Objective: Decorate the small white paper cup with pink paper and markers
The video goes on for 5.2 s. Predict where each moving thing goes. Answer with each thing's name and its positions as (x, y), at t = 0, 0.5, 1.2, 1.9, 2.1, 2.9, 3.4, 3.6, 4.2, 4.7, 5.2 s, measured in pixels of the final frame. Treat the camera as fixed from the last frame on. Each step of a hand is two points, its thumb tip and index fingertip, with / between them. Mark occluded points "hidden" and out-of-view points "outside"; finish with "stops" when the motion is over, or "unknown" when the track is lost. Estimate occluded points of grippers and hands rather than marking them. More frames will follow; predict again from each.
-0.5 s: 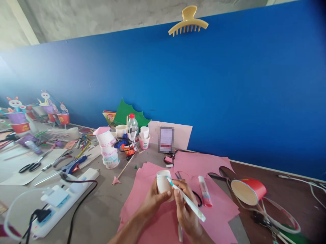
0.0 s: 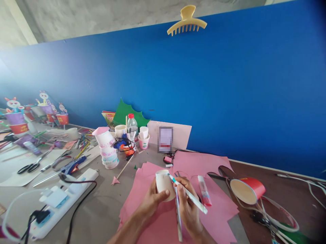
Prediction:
small white paper cup: (164, 184) (163, 183) (162, 182) (163, 182) (163, 183) (164, 181) (163, 180) (163, 178) stops
white marker with teal band: (188, 194) (189, 196) (184, 201) (187, 198) (189, 196) (189, 196) (185, 203) (182, 208) (181, 205) stops
left hand: (171, 191)/(170, 180) (170, 189)/(171, 181) (170, 189)/(169, 182) (171, 191)/(170, 182) (171, 191)/(170, 182) (166, 185)/(172, 179) (165, 184)/(170, 182) (164, 182)/(169, 180) (162, 179)/(168, 177) (163, 180)/(167, 176) (161, 178)/(166, 171)
right hand: (180, 184)/(174, 184) (178, 186)/(173, 184) (175, 189)/(169, 186) (179, 187)/(172, 186) (180, 186)/(173, 184) (182, 186)/(176, 180) (177, 193)/(173, 187) (174, 196)/(170, 189) (173, 194)/(168, 187) (172, 192)/(168, 186) (172, 193)/(168, 192)

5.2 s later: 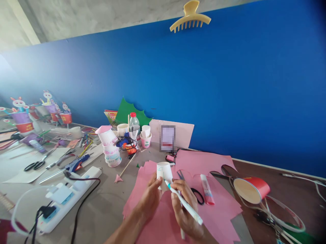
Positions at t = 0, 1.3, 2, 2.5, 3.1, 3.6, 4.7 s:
white marker with teal band: (184, 203) (187, 197) (191, 191) (192, 191) (193, 192) (189, 199) (187, 200)
left hand: (164, 176)/(168, 170) (165, 178)/(170, 171) (161, 175)/(170, 175) (159, 173)/(169, 176) (155, 171)/(161, 170) (163, 176)/(171, 172) (164, 177)/(169, 169)
right hand: (175, 192)/(170, 190) (177, 188)/(174, 184) (183, 182)/(178, 181) (183, 182)/(178, 182) (184, 182)/(179, 185) (179, 187)/(174, 183) (178, 188)/(173, 184)

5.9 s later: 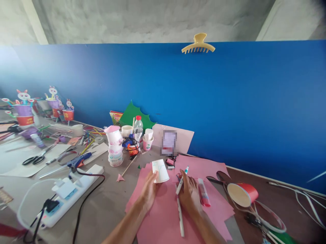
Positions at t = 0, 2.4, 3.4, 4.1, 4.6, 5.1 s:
small white paper cup: (160, 171) (178, 179) stops
white marker with teal band: (182, 181) (196, 180) (171, 203) (170, 195) (171, 193) (171, 192)
white cap of the teal marker: (171, 167) (170, 164) (156, 168) (158, 169) (161, 170) (161, 170)
left hand: (158, 170)/(161, 167) (170, 160)/(167, 160) (158, 166)/(157, 166) (160, 167)/(159, 167) (162, 167)/(163, 167) (161, 168)/(162, 168)
right hand: (182, 183)/(179, 170) (192, 173)/(188, 167) (169, 200)/(164, 190) (169, 196)/(161, 186) (169, 195)/(162, 184) (171, 193)/(161, 183)

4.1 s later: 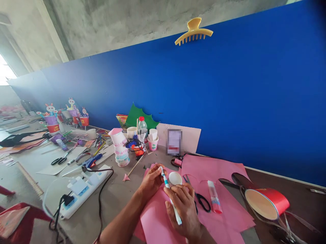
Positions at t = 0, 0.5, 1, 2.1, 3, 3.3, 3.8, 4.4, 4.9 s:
white marker with teal band: (171, 198) (172, 196) (172, 195) (171, 194) (161, 181) (159, 172) (150, 159) (157, 168) (162, 156)
white cap of the teal marker: (161, 170) (164, 172) (164, 171) (163, 171) (156, 166) (151, 164) (144, 162) hidden hidden
left hand: (162, 168)/(163, 168) (163, 168)/(166, 168) (163, 169)/(165, 169) (165, 169)/(165, 171) (158, 164)/(157, 163) (152, 161)/(151, 161) (148, 160)/(144, 161) (166, 174)/(170, 169) (176, 188)/(176, 173)
right hand: (170, 199)/(162, 188) (171, 198)/(163, 186) (174, 195)/(162, 185) (172, 194)/(162, 183) (176, 192)/(172, 178) (174, 186)/(178, 172) (174, 187)/(176, 176) (178, 185)/(180, 174) (180, 184)/(182, 173)

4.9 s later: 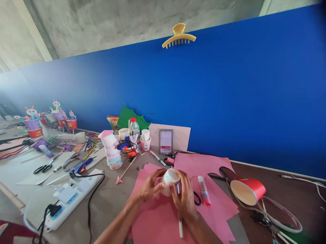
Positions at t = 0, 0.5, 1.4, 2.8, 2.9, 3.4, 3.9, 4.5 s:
small white paper cup: (170, 182) (158, 168) (157, 170) (153, 169) stops
left hand: (168, 186)/(168, 172) (160, 172)/(159, 164) (154, 170)/(158, 168) (151, 169)/(155, 167) stops
right hand: (172, 182)/(174, 171) (186, 178)/(183, 169) (189, 174)/(185, 169) (189, 175)/(187, 176) (188, 174)/(185, 175) (180, 174)/(177, 167) (172, 166)/(168, 161) (170, 165)/(168, 164)

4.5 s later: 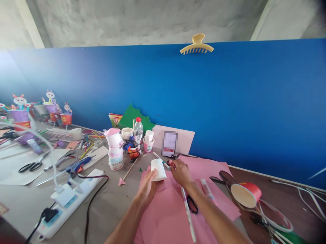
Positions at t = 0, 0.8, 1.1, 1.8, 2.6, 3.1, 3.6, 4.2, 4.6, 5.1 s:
small white paper cup: (158, 169) (159, 169) (159, 169) (158, 168) (157, 167) (167, 183) (163, 176) (167, 187) (168, 191) (166, 179)
white marker with pink band: (188, 213) (188, 213) (188, 213) (188, 213) (184, 203) (181, 193) (178, 192) (183, 204) (183, 197) (206, 203)
left hand: (157, 167)/(160, 167) (158, 167)/(159, 167) (158, 166)/(160, 167) (156, 166)/(158, 165) (154, 165)/(157, 166) (160, 180)/(173, 179) (158, 171)/(165, 173) (161, 182)/(171, 181) (161, 185)/(175, 183) (164, 178)/(167, 177)
right hand: (173, 166)/(171, 165) (201, 185)/(197, 184) (198, 187)/(194, 188) (196, 189)/(191, 189) (193, 195)/(187, 197) (180, 190)/(176, 191) (181, 193)/(182, 206) (190, 187)/(184, 193) (180, 196)/(188, 205) (199, 196)/(189, 189)

